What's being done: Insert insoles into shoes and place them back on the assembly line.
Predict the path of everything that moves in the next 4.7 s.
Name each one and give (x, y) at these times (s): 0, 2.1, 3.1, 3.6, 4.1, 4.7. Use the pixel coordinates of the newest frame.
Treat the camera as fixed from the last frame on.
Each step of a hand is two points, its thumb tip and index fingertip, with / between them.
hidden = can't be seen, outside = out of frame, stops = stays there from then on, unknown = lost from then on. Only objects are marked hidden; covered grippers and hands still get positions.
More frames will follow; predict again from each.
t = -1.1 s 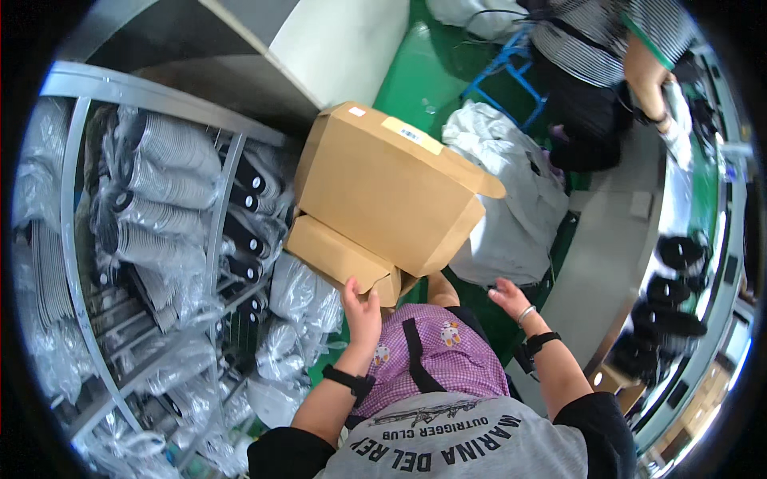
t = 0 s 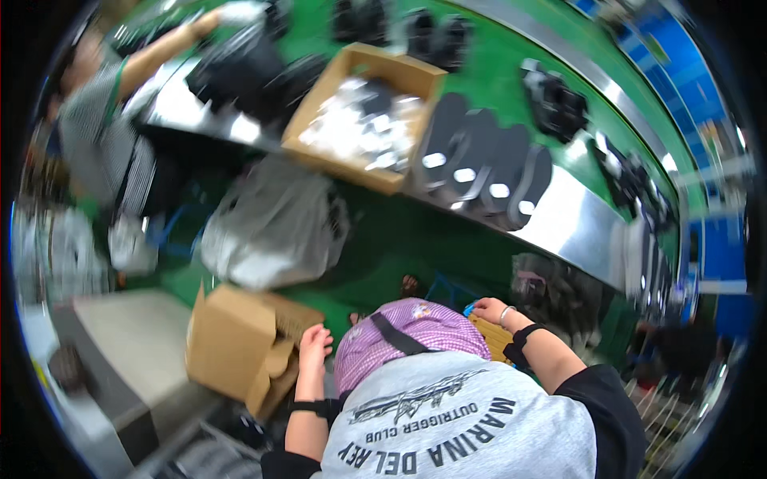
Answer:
left hand: (325, 330)/(323, 326) (569, 253)/(558, 208) unknown
right hand: (472, 313)/(473, 308) (685, 294)/(687, 301) (691, 294)/(694, 298) (684, 252)/(685, 249) (609, 197)/(608, 171) (606, 191)/(603, 180)

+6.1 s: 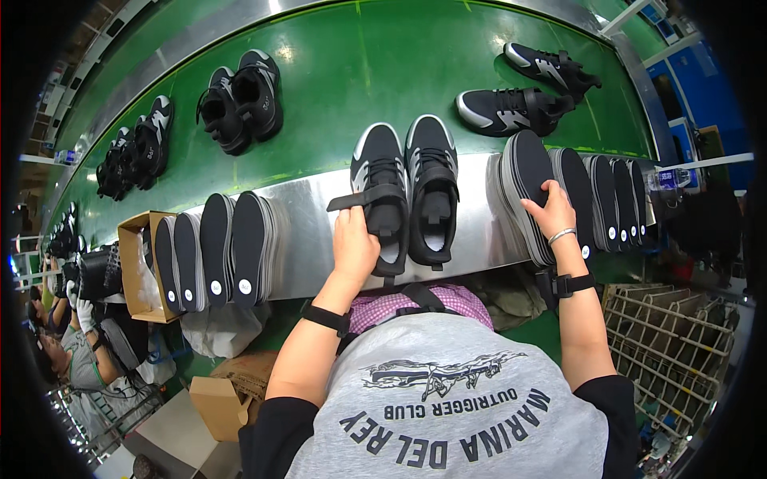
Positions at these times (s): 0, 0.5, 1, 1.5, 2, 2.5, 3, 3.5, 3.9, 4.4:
black and grey strap sneaker: (380, 198) (388, 191) (388, 199) (384, 204) (378, 207) (382, 209) (380, 206) (381, 208) (383, 207) (350, 184)
black insole with white sticker: (532, 180) (532, 180) (532, 180) (543, 164) (398, 218) (402, 228) (405, 232) (407, 236) hidden hidden
left hand: (363, 229)/(353, 191) (375, 235)/(370, 199) (391, 229)/(406, 209) (400, 212)/(401, 195) (390, 182)/(387, 190) (389, 182)/(383, 192) (391, 182)/(385, 188) (394, 185)/(389, 189) (392, 186)/(394, 197) (422, 247)/(428, 226)
right hand: (527, 202)/(545, 189) (354, 211)/(361, 193) (511, 182)/(521, 165) (542, 199)/(558, 187) (416, 246)/(419, 238) (424, 261)/(430, 252) (409, 242)/(410, 238) (420, 279)/(425, 254) (398, 211)/(399, 222) (422, 232)/(418, 243)

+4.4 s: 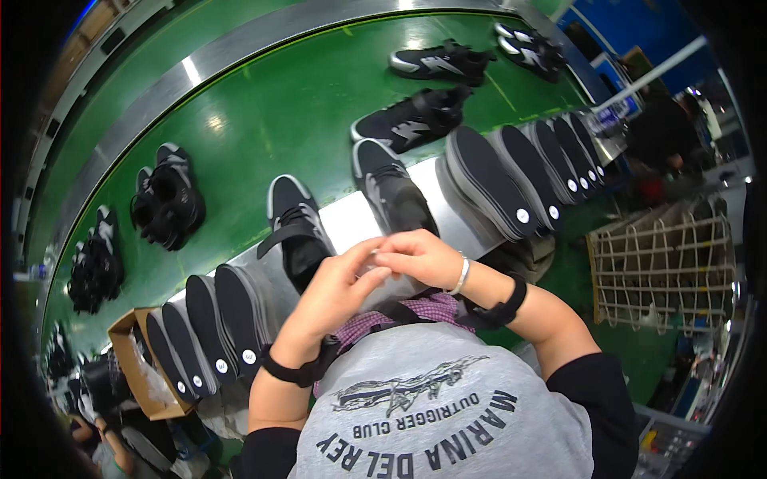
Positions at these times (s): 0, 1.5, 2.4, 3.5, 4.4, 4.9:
black and grey strap sneaker: (392, 192) (377, 226) (376, 229) (377, 239) (384, 237) (385, 239)
black insole with white sticker: (531, 171) (533, 162) (445, 275) (410, 253) (415, 252) hidden
left hand: (386, 273)/(386, 251) (370, 231)/(361, 212) (381, 216)/(379, 214) (391, 220)/(382, 222) (391, 220)/(385, 219) (393, 225)/(391, 222)
right hand: (382, 258)/(382, 270) (524, 162)/(528, 155) (448, 274)/(453, 277) (441, 275)/(443, 271) (447, 291)/(439, 271) (408, 239)/(407, 248)

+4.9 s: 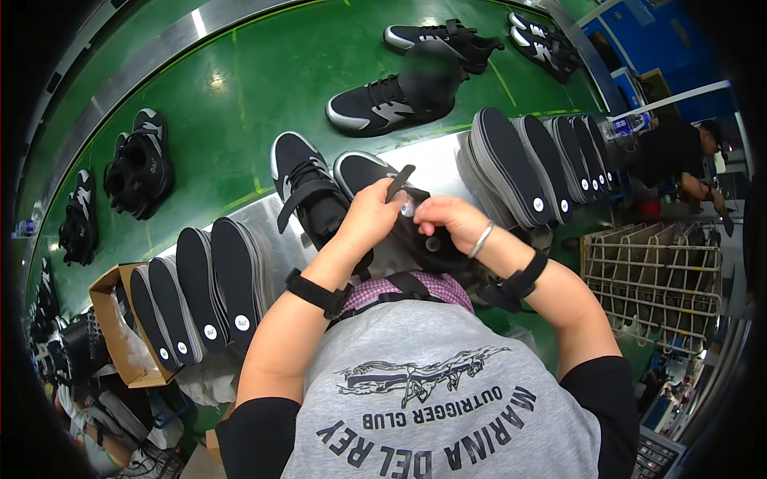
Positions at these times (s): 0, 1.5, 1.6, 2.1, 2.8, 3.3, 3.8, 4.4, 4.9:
blue stool with cardboard seat: hidden hidden hidden (378, 364) (346, 363) (296, 343) (294, 351) hidden hidden
black and grey strap sneaker: (309, 195) (296, 198) (268, 190) (170, 157) stops
black and grey strap sneaker: (395, 210) (344, 168) (312, 162) (213, 135) stops
black and grey strap sneaker: (392, 102) (392, 102) (392, 102) (392, 102) (392, 102) (392, 102) (392, 102) (392, 102) (369, 82)
black and grey strap sneaker: (442, 43) (442, 43) (442, 43) (442, 43) (442, 43) (442, 43) (442, 43) (442, 43) (376, 50)
left hand: (404, 196)/(401, 193) (334, 278)/(325, 255) (322, 314)/(324, 303) (369, 355)/(350, 362) (329, 315)/(322, 317) (284, 319)/(275, 328) (298, 371)/(304, 364) (326, 282)/(327, 273) (337, 252)/(290, 229)
right hand: (419, 212)/(416, 221) (348, 213)/(373, 197) (315, 174)/(336, 165) (340, 202)/(321, 189) (345, 212)/(332, 191) (343, 211)/(333, 191) (322, 240)/(308, 226) (407, 113)/(395, 96) (420, 87)/(415, 73)

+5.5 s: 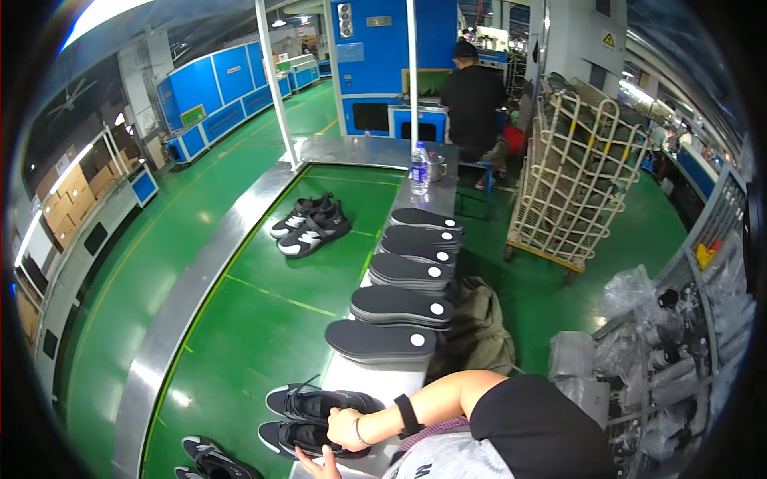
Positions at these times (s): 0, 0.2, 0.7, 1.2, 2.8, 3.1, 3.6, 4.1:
black and grey strap sneaker: (319, 402) (332, 400) stops
black insole with white sticker: (379, 339) (379, 339) (362, 338) (319, 382) hidden hidden hidden hidden
left hand: (329, 446)/(296, 444) (340, 442)/(292, 439) (348, 457)/(330, 453) (328, 438)/(312, 430) (316, 426)/(319, 426) (310, 437)/(314, 436) (300, 433)/(299, 430) (314, 446)/(313, 441)
right hand: (349, 441)/(346, 432) (378, 453)/(371, 441) (390, 344)/(387, 324) (369, 371)/(367, 361) (370, 436)/(368, 431) (365, 417)/(364, 415) (380, 457)/(381, 452) (320, 468)/(322, 467)

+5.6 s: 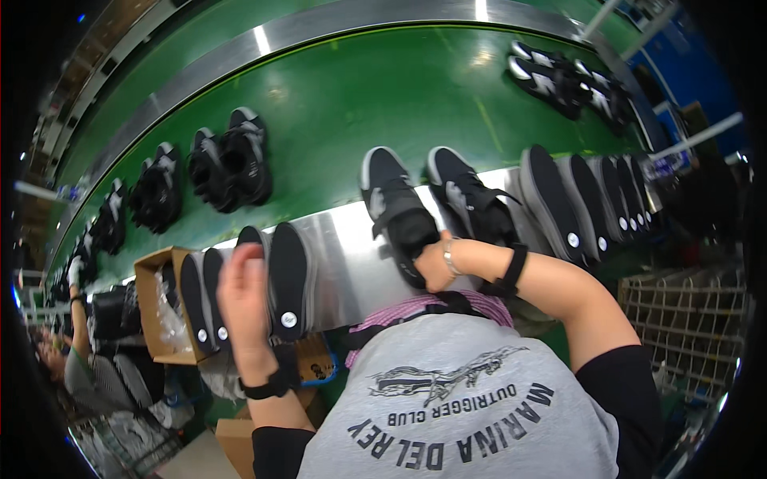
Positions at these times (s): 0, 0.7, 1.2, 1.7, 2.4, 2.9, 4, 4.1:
black and grey strap sneaker: (400, 216) (359, 213) (343, 209) stops
black and grey strap sneaker: (471, 204) (470, 211) (438, 218) (442, 216) (434, 216) (429, 212) (464, 195) (467, 194)
black insole with white sticker: (588, 201) (588, 201) (588, 201) (589, 181) (489, 260) (489, 267) hidden hidden
left hand: (255, 262)/(253, 249) (375, 284)/(383, 248) (443, 241)/(448, 188) (433, 233)/(442, 208) (438, 205)/(431, 192) (449, 212)/(448, 208) (462, 195)/(462, 189) (463, 196)/(463, 190)
right hand: (438, 281)/(437, 276) (502, 249)/(501, 229) (542, 192)/(548, 184) (579, 193)/(590, 189) (464, 261)/(457, 267) (469, 263)/(470, 266) (469, 238)/(465, 224) (474, 236)/(469, 223)

